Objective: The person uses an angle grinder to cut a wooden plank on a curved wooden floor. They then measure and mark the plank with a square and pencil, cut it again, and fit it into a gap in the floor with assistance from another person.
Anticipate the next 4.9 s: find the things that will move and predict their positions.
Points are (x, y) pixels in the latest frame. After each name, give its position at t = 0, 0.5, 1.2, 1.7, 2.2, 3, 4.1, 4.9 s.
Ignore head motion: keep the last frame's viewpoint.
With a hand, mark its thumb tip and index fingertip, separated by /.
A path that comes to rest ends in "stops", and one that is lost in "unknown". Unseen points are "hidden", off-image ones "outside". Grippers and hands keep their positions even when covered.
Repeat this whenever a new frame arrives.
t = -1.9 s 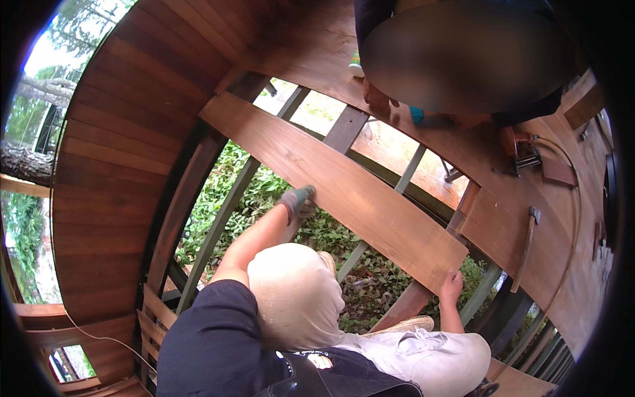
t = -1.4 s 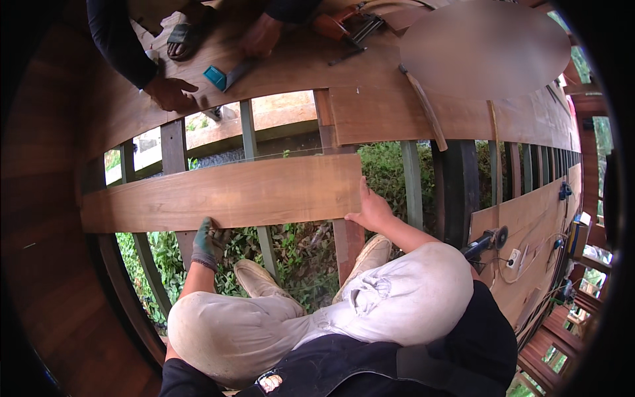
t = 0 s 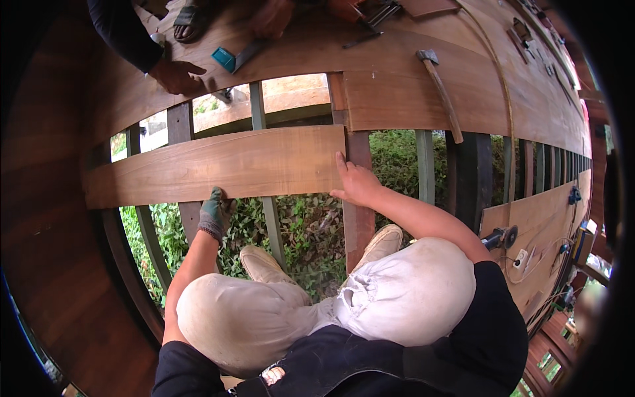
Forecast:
wide wooden plank: (220, 167) (220, 170) (218, 166) (219, 132) (217, 127) (210, 134) (215, 128) (217, 130)
left hand: (216, 186)/(218, 189) (212, 191)/(216, 193) (215, 190)/(219, 192) (222, 156)/(225, 160) (219, 153)/(223, 152) (220, 156)/(222, 158) (223, 150)/(227, 150) (228, 150)/(228, 151)
right hand: (333, 194)/(340, 152) (332, 205)/(339, 166) (338, 169)/(340, 146) (343, 149)/(340, 126) (340, 144)/(338, 121) (342, 148)/(339, 126) (342, 141)/(341, 120) (351, 142)/(345, 121)

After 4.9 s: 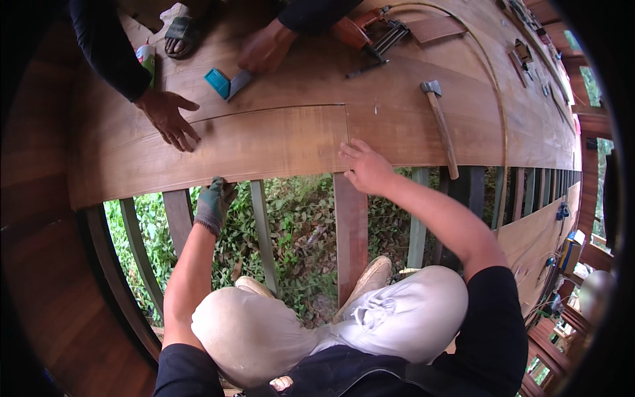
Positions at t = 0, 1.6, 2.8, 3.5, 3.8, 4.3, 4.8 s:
wide wooden plank: (208, 152) (205, 150) (196, 149) stops
left hand: (220, 177)/(221, 177) (230, 165)/(234, 170) (186, 221)/(186, 229) (249, 177)/(235, 149) (298, 177)/(283, 136) (294, 170)/(282, 137) (285, 161)/(282, 138)
right hand: (347, 175)/(342, 153) (367, 160)/(348, 136) (370, 150)/(355, 130) (366, 149)/(338, 130) stops

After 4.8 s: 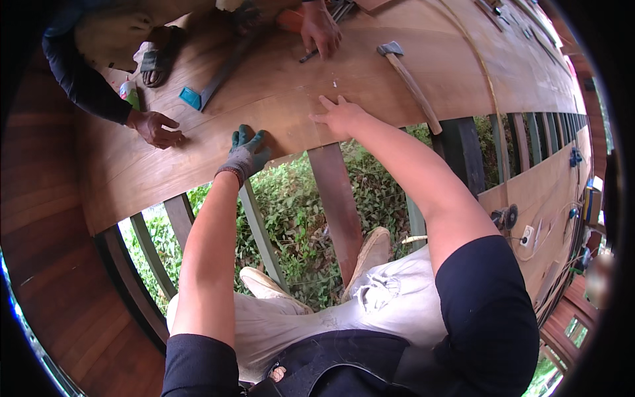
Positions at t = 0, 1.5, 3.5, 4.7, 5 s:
hatchet with wooden handle: (410, 82) (404, 73) (297, 50) (287, 47) (288, 46)
left hand: (267, 153)/(261, 134) (270, 159)/(250, 125) (272, 162)/(255, 129) stops
right hand: (338, 129)/(311, 115) (417, 94)/(419, 81) (290, 69)/(301, 60) (280, 66)/(285, 55) (279, 65)/(287, 50)

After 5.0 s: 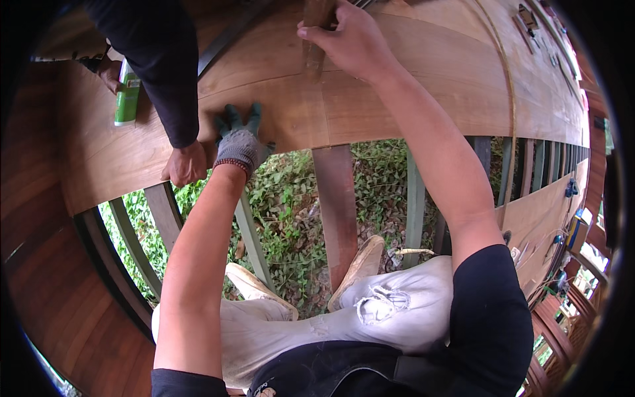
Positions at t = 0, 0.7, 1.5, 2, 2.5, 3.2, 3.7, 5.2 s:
hatchet with wooden handle: (317, 20) (313, 26) (428, 71) (426, 61) stops
left hand: (271, 147)/(256, 108) (271, 146)/(256, 107) (273, 144)/(260, 105) (249, 154)/(240, 124) (279, 285)/(269, 274) outside/(210, 392) outside outside
right hand: (300, 41)/(311, 24) (298, 58)/(306, 40) (409, 66)/(411, 70) (354, 118)/(352, 110) (393, 239)/(392, 233) (424, 387)/(422, 379) (457, 352)/(457, 347) (452, 379)/(461, 360)

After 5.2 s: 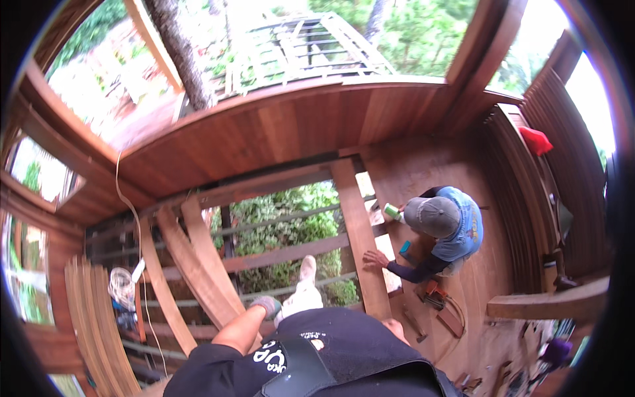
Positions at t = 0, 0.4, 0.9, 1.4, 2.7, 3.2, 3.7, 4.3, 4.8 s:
left hand: (280, 309)/(275, 308) (295, 292)/(290, 293) (297, 293)/(292, 293) (298, 311)/(291, 314) (220, 196)/(221, 198) (221, 212)/(223, 214) (212, 115)/(208, 111) (216, 116)/(212, 118) (211, 115)/(208, 116)
right hand: (381, 324)/(380, 327) (379, 353)/(378, 355) (384, 341)/(383, 343) (413, 329)/(414, 330) (311, 212)/(318, 211) (250, 123)/(245, 101) (249, 116)/(243, 106) (249, 128)/(243, 106) (240, 117)/(236, 107)

